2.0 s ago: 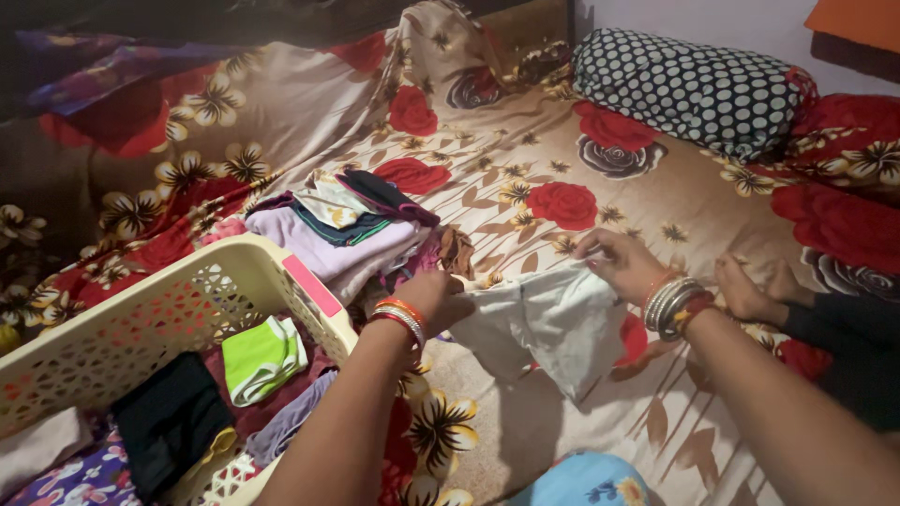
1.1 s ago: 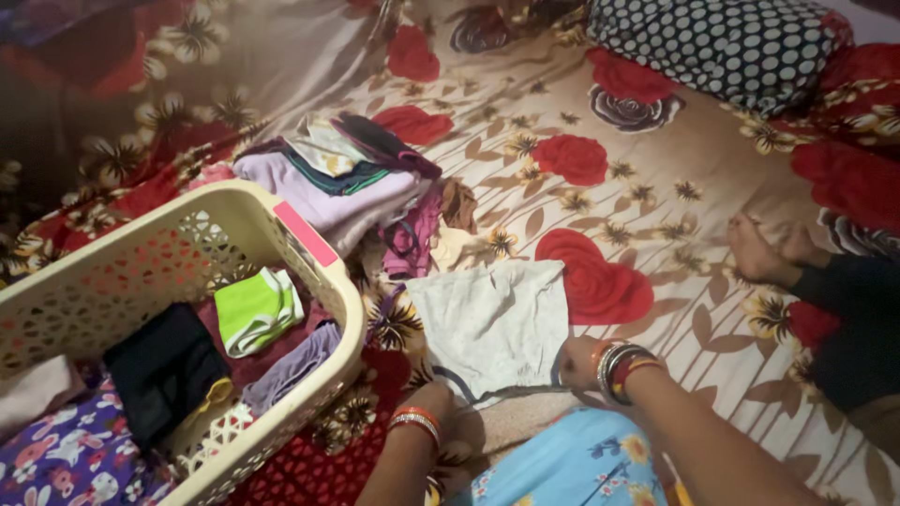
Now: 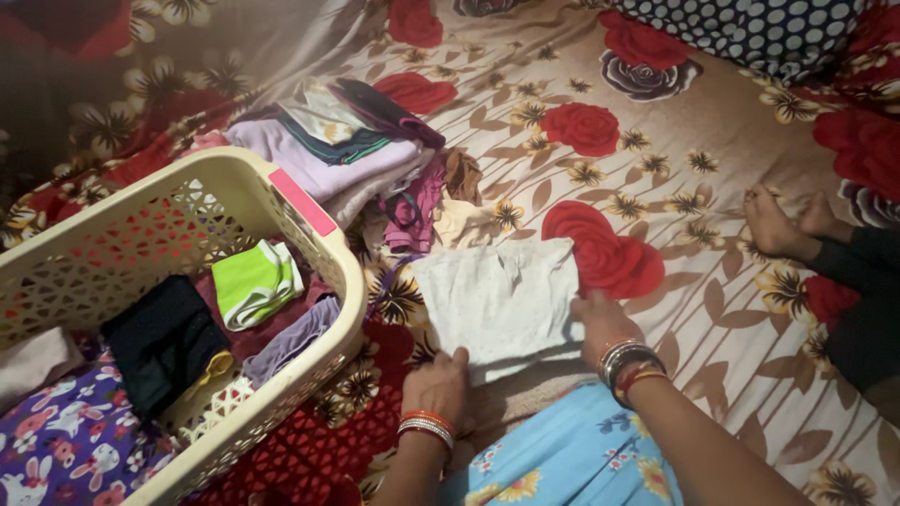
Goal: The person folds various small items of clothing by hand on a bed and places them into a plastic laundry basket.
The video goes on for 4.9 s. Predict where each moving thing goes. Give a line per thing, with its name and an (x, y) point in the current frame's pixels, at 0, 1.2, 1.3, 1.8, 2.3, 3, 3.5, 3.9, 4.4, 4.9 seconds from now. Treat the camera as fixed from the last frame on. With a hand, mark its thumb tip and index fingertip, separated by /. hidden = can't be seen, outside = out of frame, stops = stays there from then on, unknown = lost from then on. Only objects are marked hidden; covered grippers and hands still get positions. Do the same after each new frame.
white underwear with dark trim: (499, 305) (489, 326) (490, 325) (489, 322) (486, 320) (485, 297) (456, 272) (404, 241) (378, 260) (371, 236)
left hand: (454, 372)/(454, 369) (415, 333)/(406, 305) (418, 330)/(406, 303) (458, 412)/(458, 393) (500, 414)/(515, 397) (483, 339)/(477, 308) (391, 275)/(443, 233) (405, 155)/(393, 163) (325, 168)/(350, 163) (270, 258)/(294, 199)
right hand: (593, 338)/(577, 318) (565, 309)/(584, 261) (562, 308)/(582, 265) (534, 407)/(537, 376) (525, 388)/(513, 368) (514, 288)/(515, 277) (479, 218)/(476, 195) (416, 203)/(404, 191) (407, 297)/(395, 224) (452, 228)/(445, 199)

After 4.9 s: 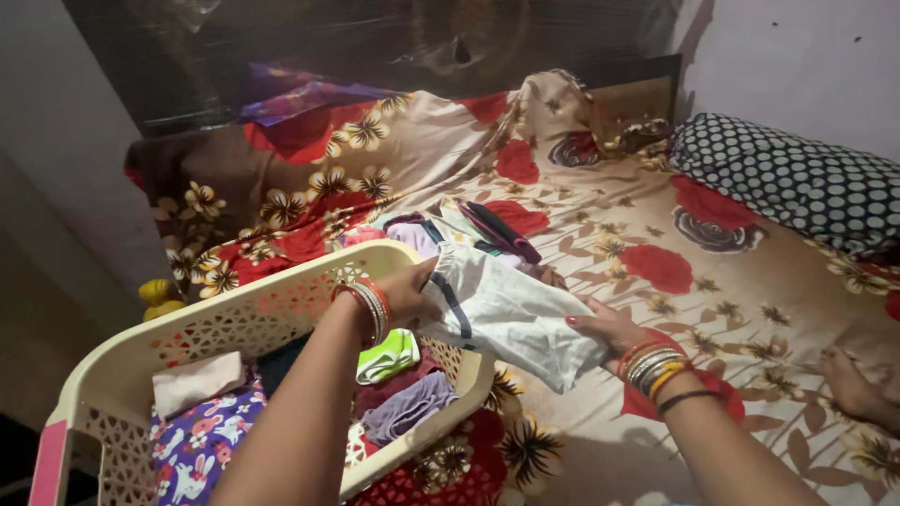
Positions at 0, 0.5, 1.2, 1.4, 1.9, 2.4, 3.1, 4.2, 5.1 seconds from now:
white underwear with dark trim: (506, 315) (475, 316) (391, 336) (401, 381) (426, 400) (421, 394) (394, 374) (417, 396) (418, 399)
left hand: (440, 317)/(458, 277) (421, 307)/(426, 278) (388, 322)/(396, 322) (402, 356)/(407, 352) (423, 380)/(423, 382) (405, 400)/(413, 369) (427, 436)/(413, 405) (415, 439)/(413, 401) (410, 424)/(389, 398)
right hand: (570, 319)/(560, 296) (517, 305)/(530, 275) (404, 319)/(412, 290) (416, 373)/(402, 305) (424, 351)/(424, 347) (449, 410)/(434, 365) (448, 419)/(429, 385) (450, 411)/(424, 379) (459, 403)/(434, 359)

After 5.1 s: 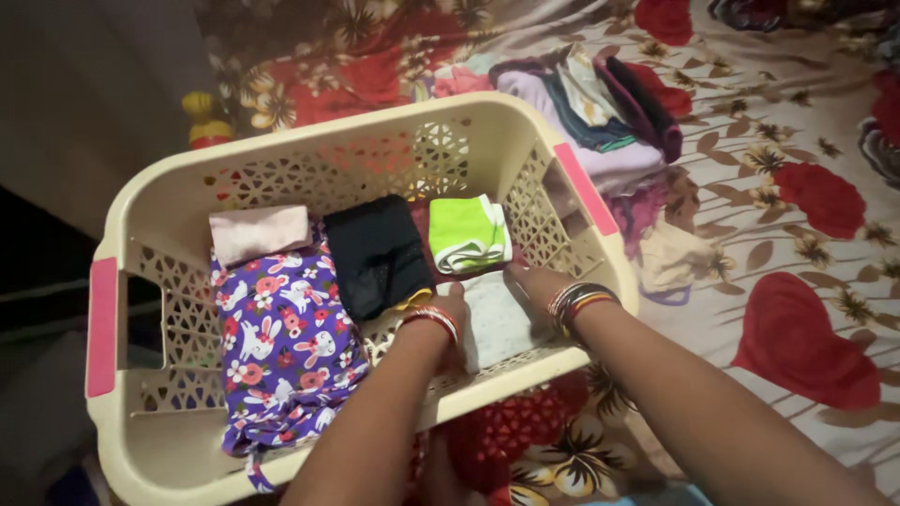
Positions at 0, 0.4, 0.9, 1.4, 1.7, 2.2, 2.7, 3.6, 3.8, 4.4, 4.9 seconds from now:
cream underwear: (672, 256) (672, 256) (665, 255) (659, 254) (675, 260) (662, 331) (663, 383) (625, 375) (619, 371) (655, 339) (629, 384)
left hand: (475, 341)/(452, 305) (589, 242)/(558, 203) (692, 292)/(672, 243) (641, 313)/(647, 294) (654, 303)/(661, 288) (676, 357)/(671, 338) (649, 460)/(635, 424) (592, 400)/(580, 405) (598, 407)/(580, 404) (621, 353)/(609, 361) (581, 408)/(564, 395)
right hand: (537, 332)/(513, 275) (577, 254)/(566, 214) (692, 280)/(685, 254) (680, 316)/(675, 305) (668, 312)/(656, 307) (680, 340)/(676, 330) (729, 408)/(742, 401) (674, 388)/(696, 349) (661, 382)/(678, 360) (698, 327)/(707, 320) (685, 421)/(694, 403)

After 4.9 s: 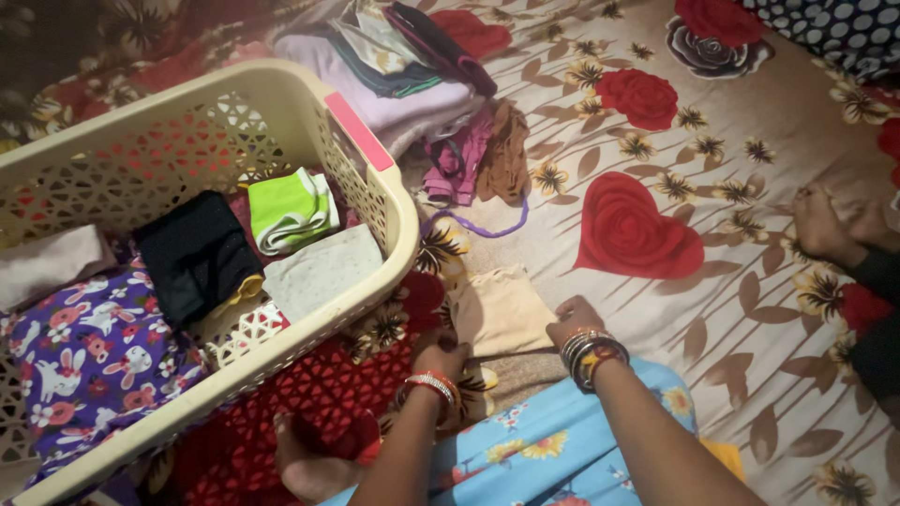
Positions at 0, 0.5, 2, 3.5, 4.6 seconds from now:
cream underwear: (502, 312) (495, 308) (492, 309) (539, 282) (559, 229)
left hand: (466, 347)/(452, 340) (470, 337)/(451, 334) (470, 350)/(457, 303) (530, 251)/(523, 260) (576, 313)/(582, 297)
right hand: (554, 330)/(562, 313) (507, 343)/(512, 334) (516, 341)/(512, 305) (599, 226)/(586, 229) (623, 200)/(622, 180)

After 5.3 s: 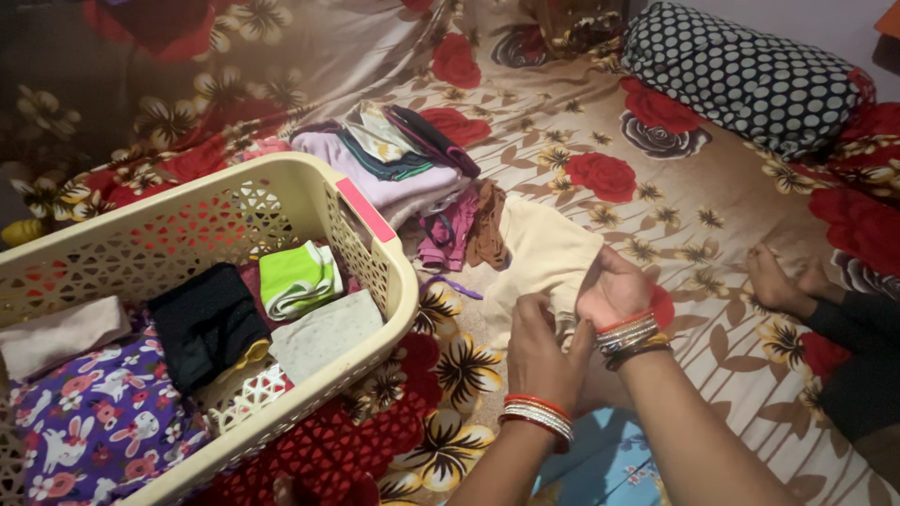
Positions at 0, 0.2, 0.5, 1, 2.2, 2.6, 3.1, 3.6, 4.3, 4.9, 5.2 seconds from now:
cream underwear: (541, 264) (543, 263) (519, 252) (520, 252) (431, 257) (347, 281) (354, 344) (349, 340) (341, 339) (347, 341) (332, 338)
left hand: (589, 322)/(547, 303) (583, 336)/(540, 304) (554, 312)/(523, 281) (499, 298)/(511, 276) (389, 220)/(396, 213) (302, 296)/(306, 272) (326, 345)/(330, 332) (328, 347)/(320, 362) (331, 370)/(299, 339) (337, 389)/(316, 346) (344, 316)/(317, 288)
right hand: (594, 242)/(558, 231) (597, 243)/(562, 230) (541, 263)/(542, 250) (535, 245)/(534, 231) (483, 226)/(444, 238) (387, 274)/(378, 215) (378, 311)/(380, 313) (372, 334)/(391, 320) (377, 306)/(370, 298) (385, 339)/(370, 300) (347, 308)/(360, 274)

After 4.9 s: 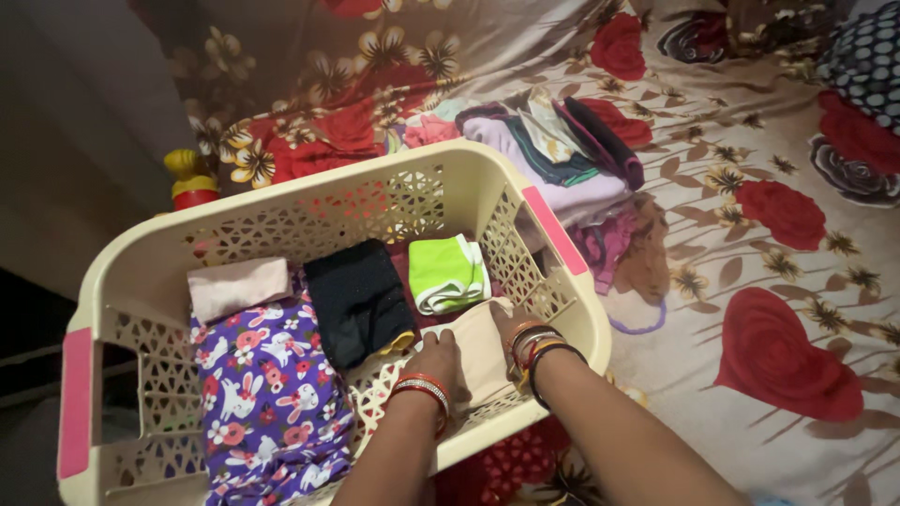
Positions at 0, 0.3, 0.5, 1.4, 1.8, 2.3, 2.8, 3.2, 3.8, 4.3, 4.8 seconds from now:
brown underwear: (645, 247) (645, 247) (645, 247) (656, 224) (648, 346) (658, 393) (665, 409) (699, 429) (765, 390) (699, 384) (724, 397)
left hand: (466, 399)/(447, 347) (495, 332)/(471, 296) (552, 298)/(544, 268) (665, 298)/(643, 257) (618, 421)/(621, 408) (632, 419)/(634, 403) (643, 470)/(660, 439) (647, 404)/(652, 385) (698, 407)/(713, 378) (630, 353)/(671, 341) (635, 337)/(671, 337)
right hand: (505, 348)/(493, 303) (492, 320)/(505, 284) (552, 267)/(546, 255) (681, 323)/(679, 297) (669, 398)/(665, 341) (679, 435)/(674, 398) (714, 410)/(702, 392) (713, 421)/(718, 405) (776, 330)/(755, 315) (738, 313)/(739, 321) (760, 339)/(738, 334)

